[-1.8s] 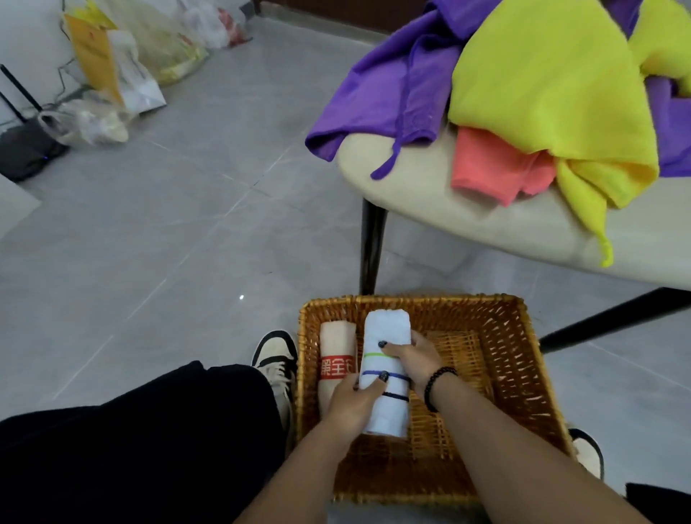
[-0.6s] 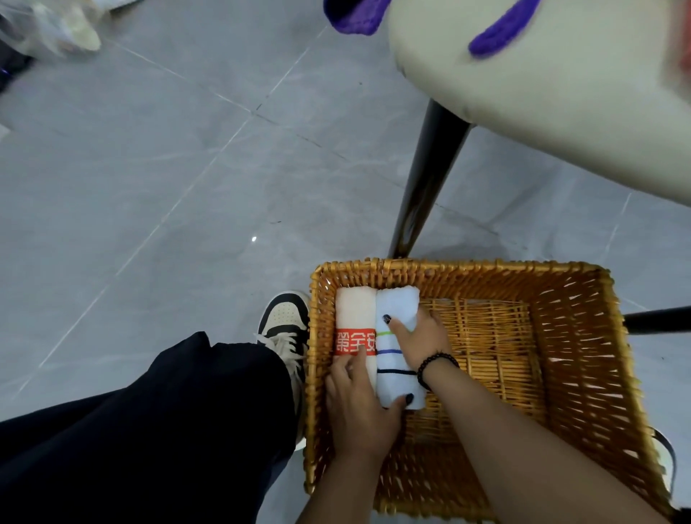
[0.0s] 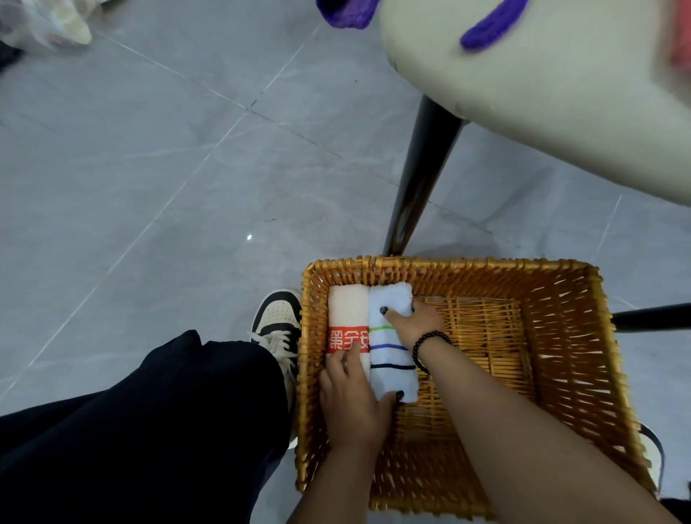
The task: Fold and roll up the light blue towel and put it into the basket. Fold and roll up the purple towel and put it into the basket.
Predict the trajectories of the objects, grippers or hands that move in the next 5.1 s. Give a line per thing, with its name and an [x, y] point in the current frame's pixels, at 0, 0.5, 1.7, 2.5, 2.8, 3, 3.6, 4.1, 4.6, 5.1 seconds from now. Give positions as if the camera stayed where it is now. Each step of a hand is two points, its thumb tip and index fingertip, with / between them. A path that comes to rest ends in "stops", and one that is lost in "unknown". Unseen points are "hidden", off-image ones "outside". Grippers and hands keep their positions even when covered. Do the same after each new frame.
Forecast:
light blue striped towel: [392, 344] [391, 335] [385, 302] stops
purple towel: [348, 12] [348, 12] [348, 12] outside outside outside [430, 17] [398, 188] [542, 237] [668, 201]
left hand: [397, 384]/[352, 336] [385, 373]/[373, 347] outside outside outside unknown
right hand: [384, 305]/[396, 309] [403, 309]/[421, 322] unknown

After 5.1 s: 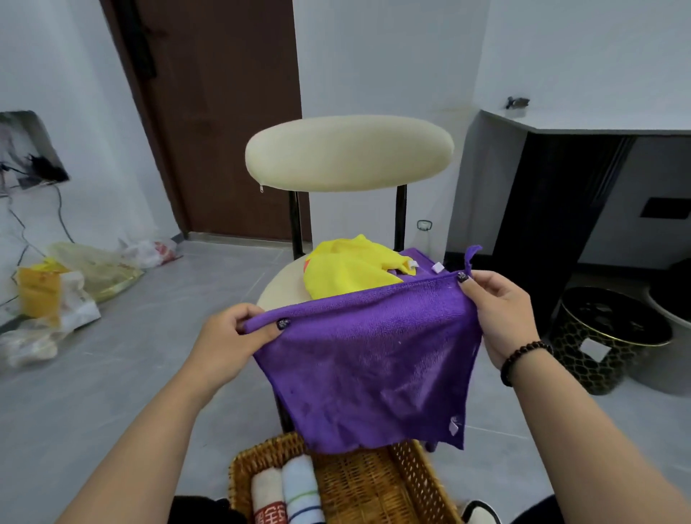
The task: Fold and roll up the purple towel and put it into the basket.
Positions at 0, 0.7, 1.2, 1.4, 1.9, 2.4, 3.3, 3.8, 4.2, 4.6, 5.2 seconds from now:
purple towel: [373, 362] [370, 387] [365, 145] [375, 269] [364, 317] [366, 307] [361, 303] [348, 304] [337, 315] [327, 330] [348, 320]
left hand: [279, 327]/[275, 326] [260, 295]/[258, 307] [215, 100]/[220, 103] [255, 279]/[266, 282] [288, 319]/[295, 318] [289, 275]/[294, 275] [299, 257]/[305, 258] [279, 263]/[286, 261] [273, 266]/[280, 266] [245, 282]/[252, 283] [261, 286]/[260, 280]
right hand: [457, 280]/[455, 276] [471, 286]/[472, 293] [531, 63]/[526, 69] [497, 250]/[491, 252] [442, 306]/[437, 310] [450, 280]/[445, 282] [414, 285]/[416, 284] [401, 292]/[397, 288] [395, 294]/[395, 289] [417, 297]/[419, 290] [439, 291]/[432, 279]

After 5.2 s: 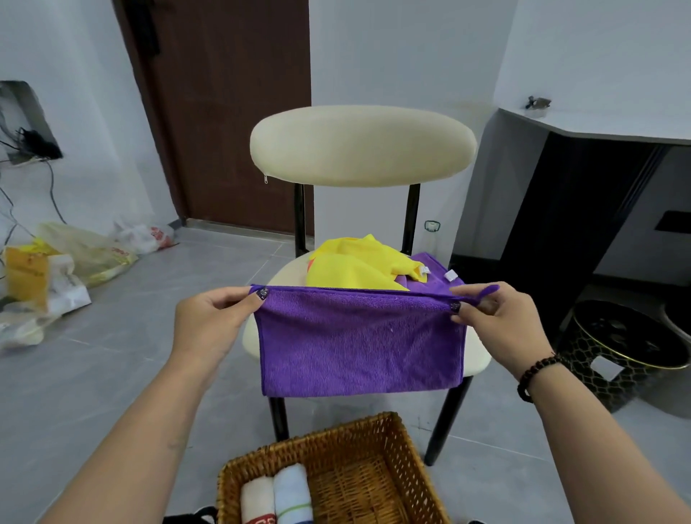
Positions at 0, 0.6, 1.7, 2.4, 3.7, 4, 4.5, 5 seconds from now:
purple towel: [362, 340] [364, 333] [361, 322] [365, 325] [365, 321] [363, 318] [362, 312] [358, 315]
left hand: [262, 292]/[261, 286] [259, 289]/[255, 278] [286, 292]/[288, 281] [335, 319]/[324, 287] [324, 390]/[349, 341] [312, 368]/[346, 346] [293, 341]/[299, 343] [286, 302]/[286, 315]
right hand: [461, 308]/[454, 294] [472, 291]/[460, 287] [424, 293]/[415, 268] [349, 322]/[360, 290] [383, 370]/[375, 351] [393, 355]/[381, 350] [428, 341]/[412, 337] [424, 291]/[422, 295]

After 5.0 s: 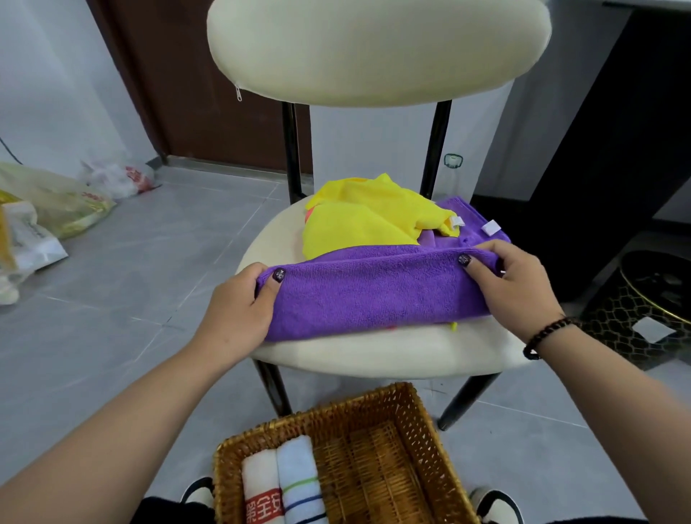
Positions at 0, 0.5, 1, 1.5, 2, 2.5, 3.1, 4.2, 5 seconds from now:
purple towel: [373, 292] [373, 282] [369, 288] [370, 280] [366, 315] [376, 313] [374, 316] [379, 331] [377, 286]
left hand: [273, 274]/[273, 292] [276, 257]/[275, 268] [292, 273]/[289, 272] [268, 256]/[271, 258] [274, 292]/[278, 284] [336, 320]/[322, 280] [322, 327]/[300, 277] [271, 364]/[297, 330] [332, 366]/[326, 370]
right hand: [464, 256]/[463, 263] [459, 246]/[460, 256] [438, 260]/[437, 259] [458, 233]/[466, 253] [453, 267]/[466, 269] [371, 337]/[358, 301] [420, 339]/[433, 271] [490, 326]/[472, 312] [384, 169]/[384, 143]

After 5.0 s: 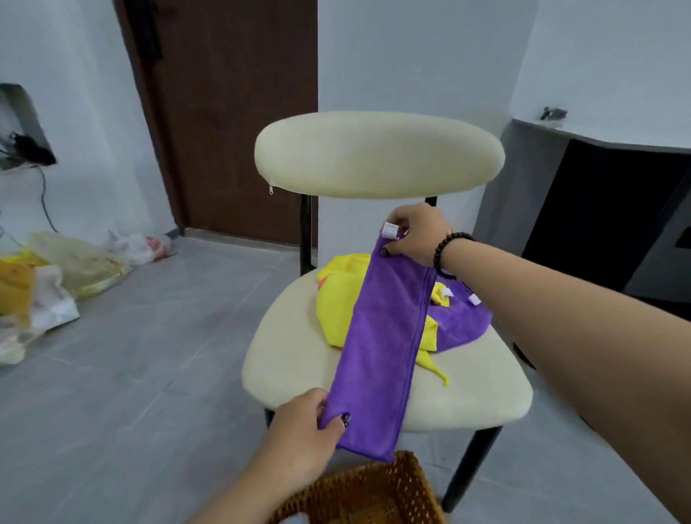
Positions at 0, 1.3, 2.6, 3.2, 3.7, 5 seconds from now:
purple towel: [381, 344] [360, 327] [359, 324] [360, 325] [360, 330] [358, 332]
left hand: [342, 416]/[337, 419] [342, 436]/[349, 402] [342, 383]/[341, 379] [345, 411]/[351, 393] [342, 394]/[347, 388] [339, 401]/[349, 394]
right hand: [386, 250]/[385, 231] [373, 429]/[360, 391] [386, 383]/[376, 379] [379, 411]/[374, 390] [376, 396]/[375, 399] [379, 436]/[368, 403]

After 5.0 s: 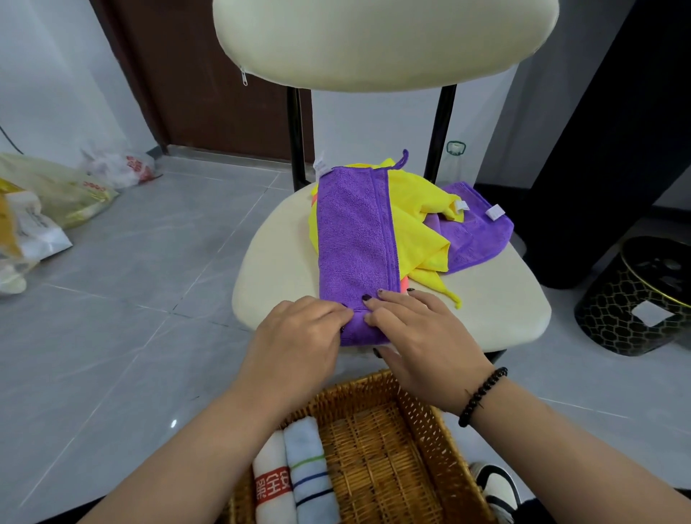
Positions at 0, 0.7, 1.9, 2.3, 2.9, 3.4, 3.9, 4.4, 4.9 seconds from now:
purple towel: [357, 254] [357, 251] [353, 248] [356, 252] [354, 272] [353, 276] [347, 272] [352, 275] [348, 295]
left hand: [337, 330]/[348, 321] [338, 328]/[351, 311] [352, 311]/[347, 296] [335, 329]/[345, 299] [352, 347]/[349, 308] [345, 321]/[345, 306] [345, 307]/[333, 298] [353, 330]/[348, 306] [339, 372]/[341, 344]
right hand: [381, 362]/[370, 329] [382, 325]/[370, 313] [378, 294]/[364, 292] [376, 333]/[367, 300] [373, 337]/[365, 316] [362, 313]/[364, 310] [365, 326]/[357, 296] [374, 324]/[359, 300] [356, 278]/[355, 244]

